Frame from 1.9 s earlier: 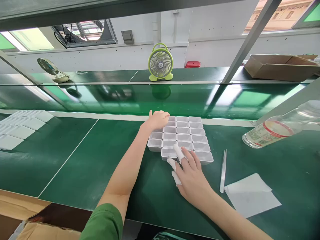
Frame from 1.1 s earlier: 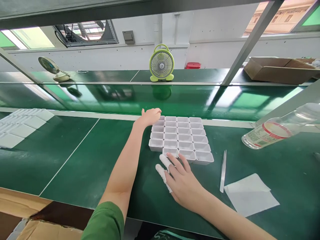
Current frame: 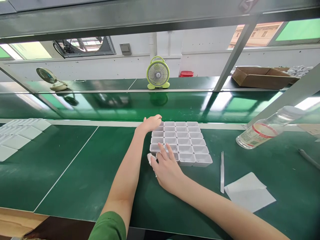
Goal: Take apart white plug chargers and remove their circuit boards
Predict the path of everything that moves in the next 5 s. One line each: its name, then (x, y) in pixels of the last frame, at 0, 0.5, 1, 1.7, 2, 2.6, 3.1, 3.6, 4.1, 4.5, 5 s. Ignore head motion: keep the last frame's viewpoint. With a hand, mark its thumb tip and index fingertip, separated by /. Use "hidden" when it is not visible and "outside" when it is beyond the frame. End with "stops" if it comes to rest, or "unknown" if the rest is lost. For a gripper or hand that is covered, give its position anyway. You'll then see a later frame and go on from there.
left hand: (164, 119)/(162, 118) (175, 121)/(180, 116) (182, 125)/(186, 120) (186, 128)/(188, 122) (193, 133)/(199, 125) (202, 121)/(197, 119) (203, 117)/(201, 116) (147, 122)/(148, 121) (148, 132)/(149, 134) (151, 133)/(151, 140) (151, 133)/(151, 140)
right hand: (158, 170)/(150, 157) (194, 168)/(186, 159) (187, 171)/(181, 159) (194, 168)/(188, 151) (213, 163)/(215, 134) (212, 162)/(205, 138) (209, 162)/(206, 136) (207, 165)/(205, 140) (208, 154)/(211, 135) (208, 153)/(209, 138) (207, 154)/(207, 139)

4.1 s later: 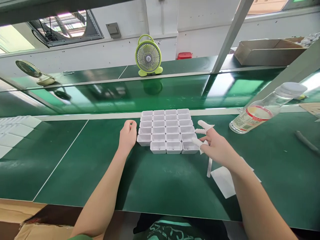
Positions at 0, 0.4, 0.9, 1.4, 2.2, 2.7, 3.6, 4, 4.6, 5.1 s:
left hand: (135, 123)/(137, 125) (137, 123)/(138, 131) (137, 123)/(138, 131) (139, 125)/(138, 133) (143, 128)/(140, 132) (141, 129)/(140, 130) (142, 129)/(141, 129) (142, 128)/(141, 128) stops
right hand: (195, 142)/(200, 122) (194, 141)/(198, 125) (194, 142)/(196, 127) (196, 143)/(195, 127) (201, 144)/(197, 137) (202, 143)/(198, 139) (201, 143)/(199, 141) (201, 142)/(198, 139) (179, 155)/(174, 145) (183, 153)/(174, 145)

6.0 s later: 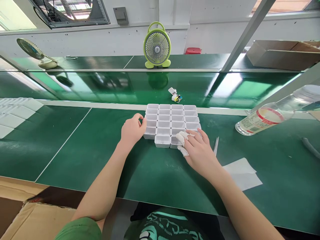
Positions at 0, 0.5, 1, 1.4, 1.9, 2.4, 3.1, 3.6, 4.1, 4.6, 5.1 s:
left hand: (145, 120)/(144, 122) (146, 119)/(144, 121) (146, 119)/(144, 122) (146, 119)/(144, 122) (160, 132)/(160, 124) (167, 137)/(168, 136) (171, 142)/(168, 139) (168, 143)/(167, 147) (168, 143)/(167, 146) (166, 139)/(165, 134) (161, 135)/(163, 133)
right hand: (187, 149)/(178, 140) (187, 149)/(178, 141) (187, 149)/(178, 141) (186, 149)/(178, 139) (185, 147)/(179, 138) (187, 148)/(177, 137) (188, 150)/(180, 145) (187, 149)/(181, 146) (187, 149)/(181, 146) (189, 143)/(186, 131) (207, 138)/(206, 123)

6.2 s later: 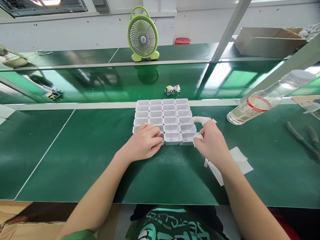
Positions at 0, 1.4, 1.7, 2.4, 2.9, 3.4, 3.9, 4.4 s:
circuit board with wired white plug: (173, 90) (173, 90) (173, 90) (173, 90) (116, 82) (176, 119) (196, 136) (190, 141)
left hand: (161, 142)/(158, 144) (161, 142)/(159, 144) (161, 142)/(159, 145) (127, 104)/(127, 100) (126, 83)/(123, 80) (174, 109)/(178, 95) (202, 148)/(221, 131) (194, 155)/(215, 135)
right hand: (200, 137)/(194, 126) (200, 137)/(195, 130) (200, 137)/(195, 130) (196, 136)/(193, 123) (200, 135)/(197, 121) (190, 141)/(188, 124) (187, 147)/(189, 135) (182, 154)/(182, 140)

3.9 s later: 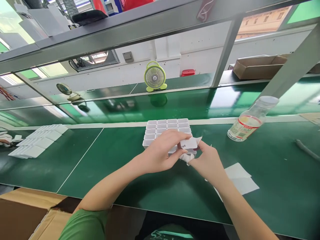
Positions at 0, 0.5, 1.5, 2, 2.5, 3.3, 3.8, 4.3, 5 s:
circuit board with wired white plug: (189, 146) (186, 151) (202, 142) (210, 145) (205, 164) (207, 165) (209, 165) (210, 167) (209, 169)
white plastic charger shell: hidden hidden (164, 166) (167, 159) (171, 154) (169, 157) stops
left hand: (184, 150)/(193, 138) (179, 155)/(189, 140) (164, 178)/(167, 157) (168, 172)/(169, 151) (175, 167)/(171, 142) (175, 169)/(169, 143) (174, 171)/(168, 146) (175, 170)/(168, 145) (175, 172)/(169, 146)
right hand: (182, 154)/(184, 146) (178, 160)/(179, 150) (193, 143)/(193, 131) (199, 147)/(197, 126) (184, 167)/(184, 141) (179, 158)/(181, 140) (184, 145)/(181, 141) (182, 157)/(182, 142) (182, 163)/(182, 144)

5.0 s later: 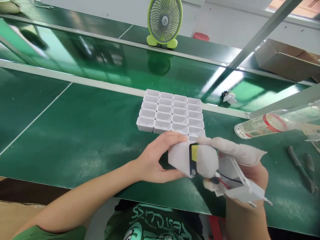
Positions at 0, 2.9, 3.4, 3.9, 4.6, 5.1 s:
circuit board with wired white plug: (219, 168) hidden hidden (212, 183) (200, 189) (197, 179)
white plastic charger shell: (181, 158) (182, 162) (182, 161) (185, 168) (198, 178) (205, 184)
left hand: (188, 177)/(191, 141) (189, 183)/(191, 144) (190, 183)/(191, 143) (191, 194)/(198, 150) (195, 204)/(208, 184) (188, 189)/(208, 171)

